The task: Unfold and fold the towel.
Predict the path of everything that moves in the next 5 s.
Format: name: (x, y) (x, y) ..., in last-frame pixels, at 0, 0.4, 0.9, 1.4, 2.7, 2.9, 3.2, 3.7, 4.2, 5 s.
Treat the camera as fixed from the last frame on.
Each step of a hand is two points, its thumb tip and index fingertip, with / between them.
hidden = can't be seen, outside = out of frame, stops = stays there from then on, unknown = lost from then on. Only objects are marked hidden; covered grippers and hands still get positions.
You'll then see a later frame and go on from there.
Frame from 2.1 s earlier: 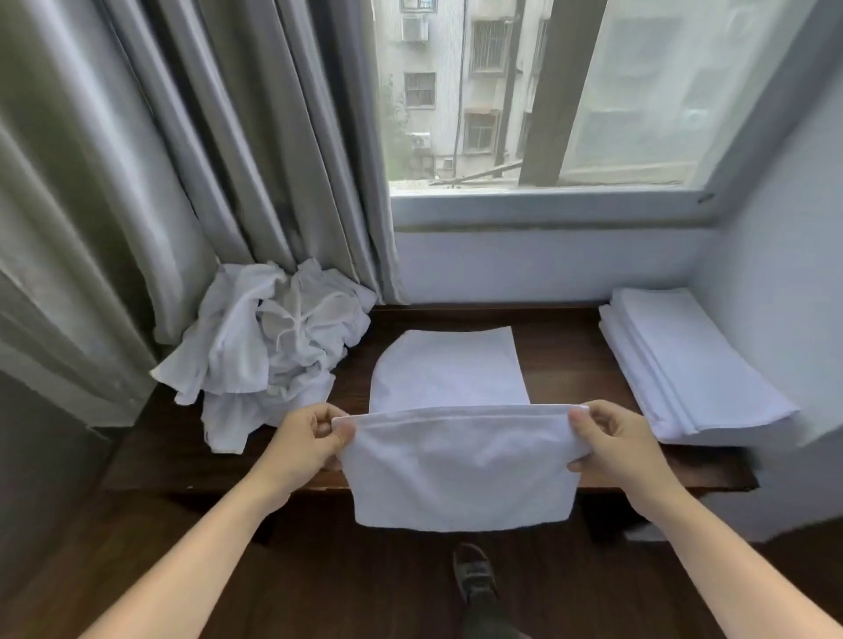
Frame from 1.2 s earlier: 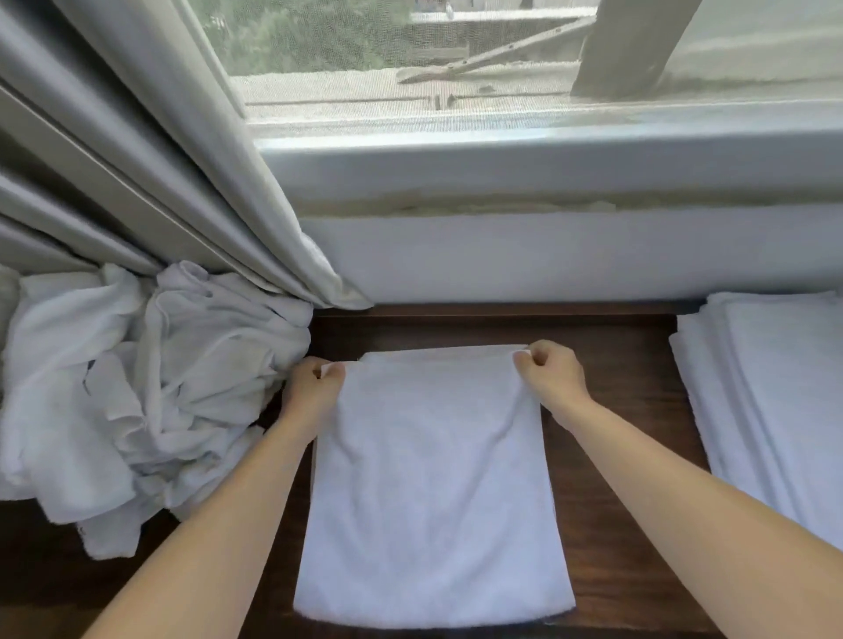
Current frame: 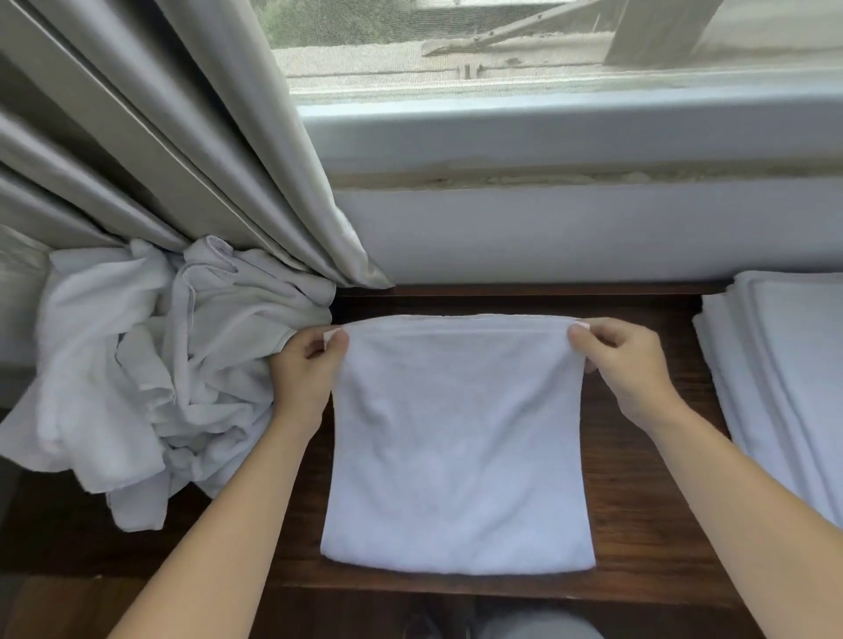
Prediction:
white towel: (457, 443) (459, 531) (513, 557) (460, 540) (465, 437) (465, 435) (462, 433) (463, 435) (462, 442) (608, 615)
left hand: (339, 334)/(342, 331) (296, 347)/(291, 334) (241, 229)/(241, 232) (315, 548)/(325, 560) (354, 370)/(355, 368) (362, 375)/(349, 356) (457, 433)/(448, 387) (385, 391)/(367, 355) (364, 393)/(357, 380) (411, 351)/(398, 344)
right hand: (573, 328)/(567, 326) (665, 354)/(676, 332) (818, 215)/(840, 229) (629, 554)/(618, 568) (568, 380)/(565, 384) (565, 386)/(575, 374) (466, 437)/(469, 387) (542, 400)/(546, 368) (558, 412)/(559, 393) (811, 529)/outside

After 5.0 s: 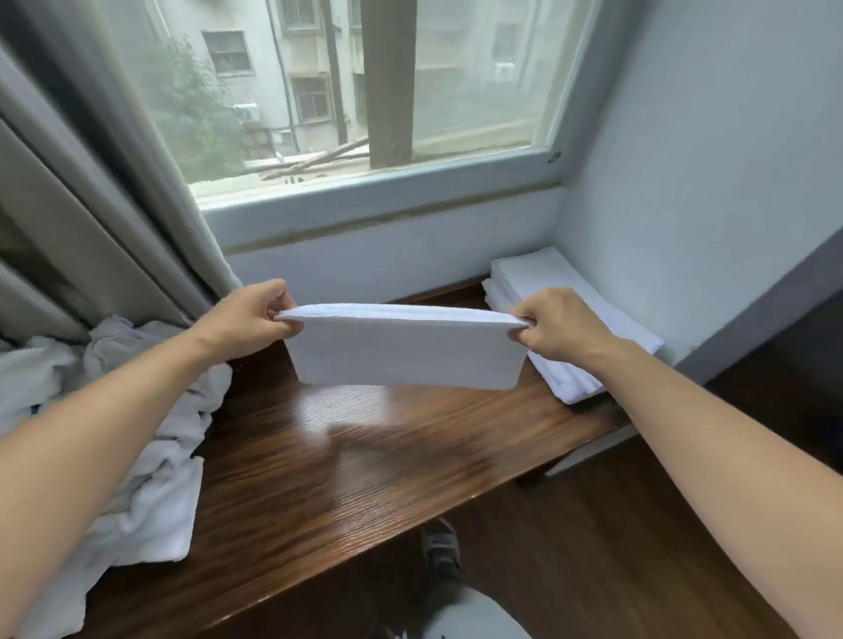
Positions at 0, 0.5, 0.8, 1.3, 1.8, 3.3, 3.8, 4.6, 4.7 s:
white towel: (404, 344) (554, 278) (588, 257) (579, 310) (585, 308) (545, 280) stops
white towel: (33, 379) (33, 379) (33, 379) (33, 379) (33, 379) (33, 379) outside outside outside
left hand: (298, 326)/(288, 321) (467, 219)/(463, 212) (513, 191)/(515, 180) (542, 255)/(523, 243) (541, 252)/(531, 241) (302, 262)/(288, 238) (9, 429)/outside outside outside
right hand: (520, 335)/(545, 337) (667, 318)/(665, 322) (662, 305)/(671, 303) (640, 347)/(637, 358) (645, 353)/(661, 350) (337, 268)/(337, 233) (104, 368)/(110, 348) outside outside

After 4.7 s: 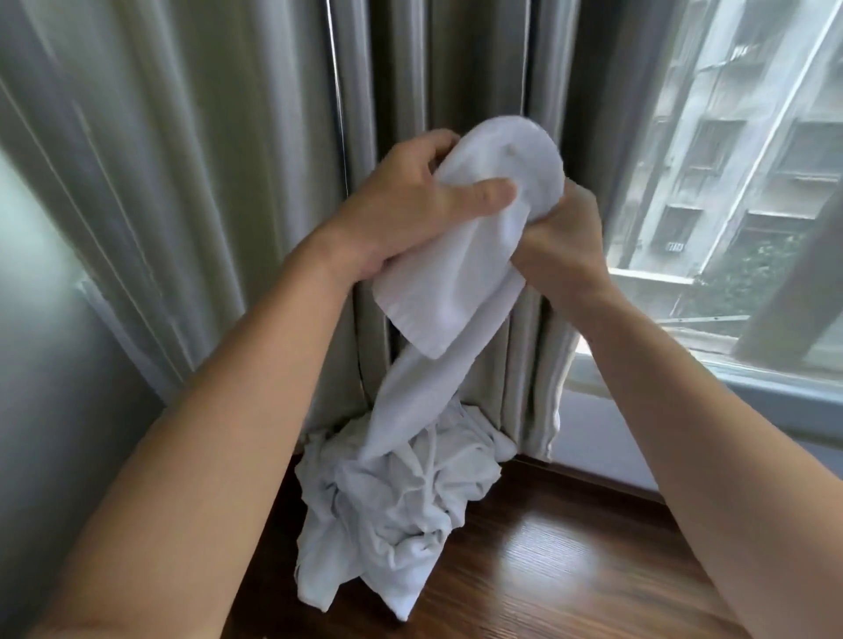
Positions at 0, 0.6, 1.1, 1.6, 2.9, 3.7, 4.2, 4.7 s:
white towel: (450, 277) outside outside outside outside outside outside outside
left hand: (517, 191)/(487, 169) (763, 291)/(821, 235) outside outside outside outside outside (549, 526)/(547, 544)
right hand: (473, 211)/(491, 197) outside/(821, 252) outside outside outside outside outside (762, 607)/(761, 623)

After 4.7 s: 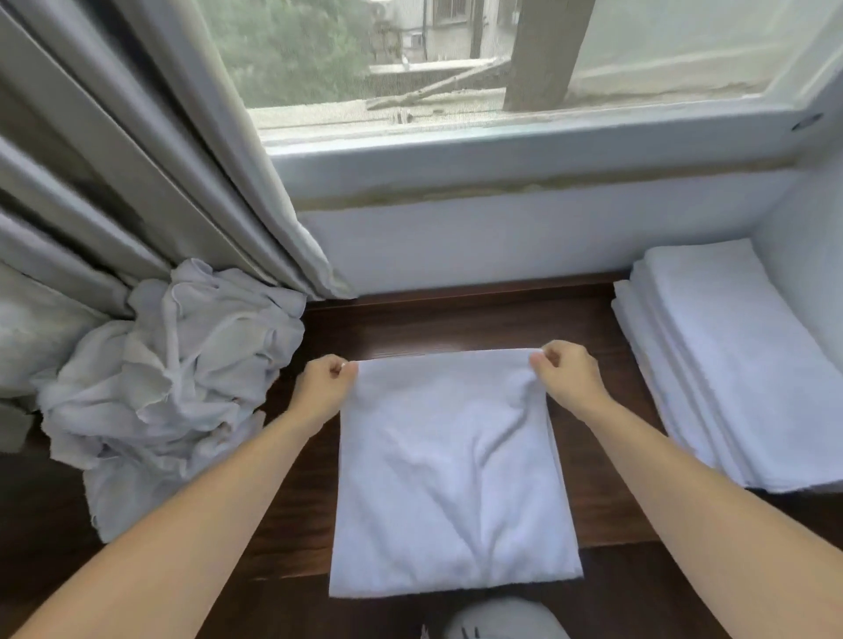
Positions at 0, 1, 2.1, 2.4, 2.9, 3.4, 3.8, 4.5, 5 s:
white towel: (450, 472) (451, 465) (407, 285) (412, 379) (418, 480) (422, 425) (422, 414) (418, 418) (420, 422)
left hand: (351, 364)/(352, 381) (351, 366)/(357, 368) (181, 255)/(180, 258) (266, 425)/(272, 424) (290, 551)/(294, 553) (306, 381)/(306, 371) (316, 368)/(310, 366) (316, 458)/(315, 454) (313, 448)/(311, 453)
right hand: (536, 355)/(536, 367) (534, 357)/(536, 354) (614, 234)/(602, 215) (562, 416)/(552, 401) (554, 563)/(539, 549) (519, 383)/(512, 372) (511, 364)/(507, 353) (507, 446)/(499, 434) (515, 443)/(510, 440)

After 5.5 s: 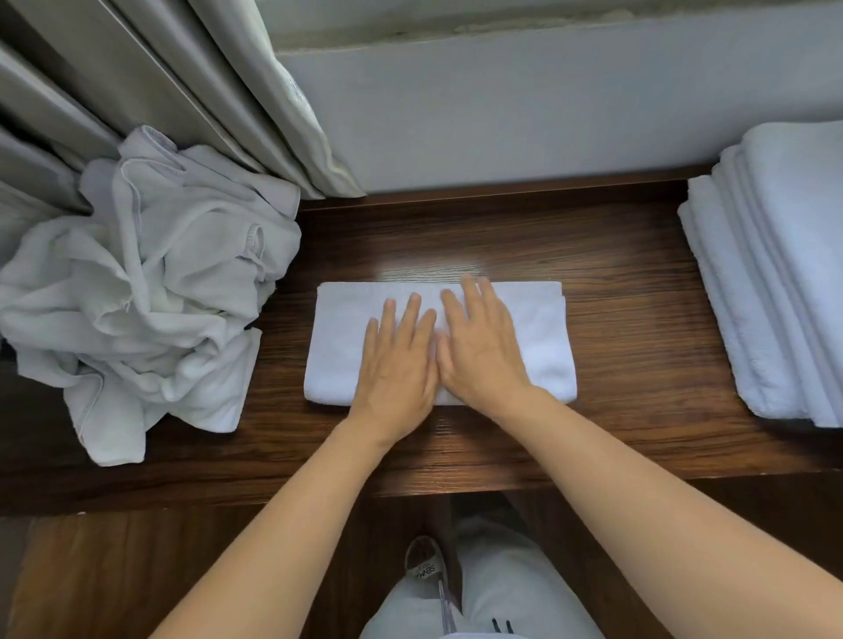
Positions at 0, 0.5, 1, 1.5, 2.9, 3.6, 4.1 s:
white towel: (440, 343) (442, 348) (443, 349) (448, 377) outside stops
left hand: (435, 353)/(428, 311) (360, 344)/(319, 296) (353, 296)/(357, 281) (327, 326)/(325, 315) outside/(820, 115) outside outside
right hand: (444, 331)/(452, 291) (517, 329)/(527, 283) (551, 312)/(549, 297) (600, 320)/(592, 330) outside outside outside

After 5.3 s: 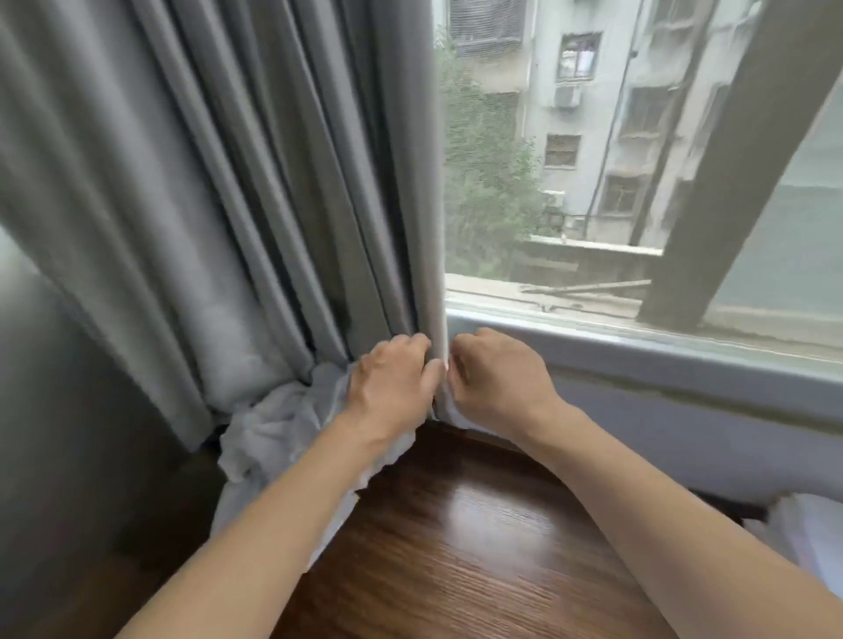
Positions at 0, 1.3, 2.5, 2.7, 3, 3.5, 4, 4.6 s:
white towel: hidden (320, 428) (388, 484) (377, 457) (371, 410) (466, 389) (443, 402) (502, 421)
white towel: hidden hidden (198, 370) (231, 417) (203, 407) stops
left hand: (434, 357)/(424, 352) (326, 416)/(324, 392) (217, 345)/(230, 302) (265, 439)/(300, 416) (343, 429)/(328, 375) (433, 340)/(458, 283) (443, 297)/(470, 290) (517, 316)/(531, 260)
right hand: (449, 360)/(467, 372) (313, 322)/(294, 316) (402, 469)/(411, 465) (399, 425)/(403, 438) (380, 344)/(401, 356) (439, 269)/(480, 272) (484, 380)/(545, 328) (512, 276)/(532, 282)

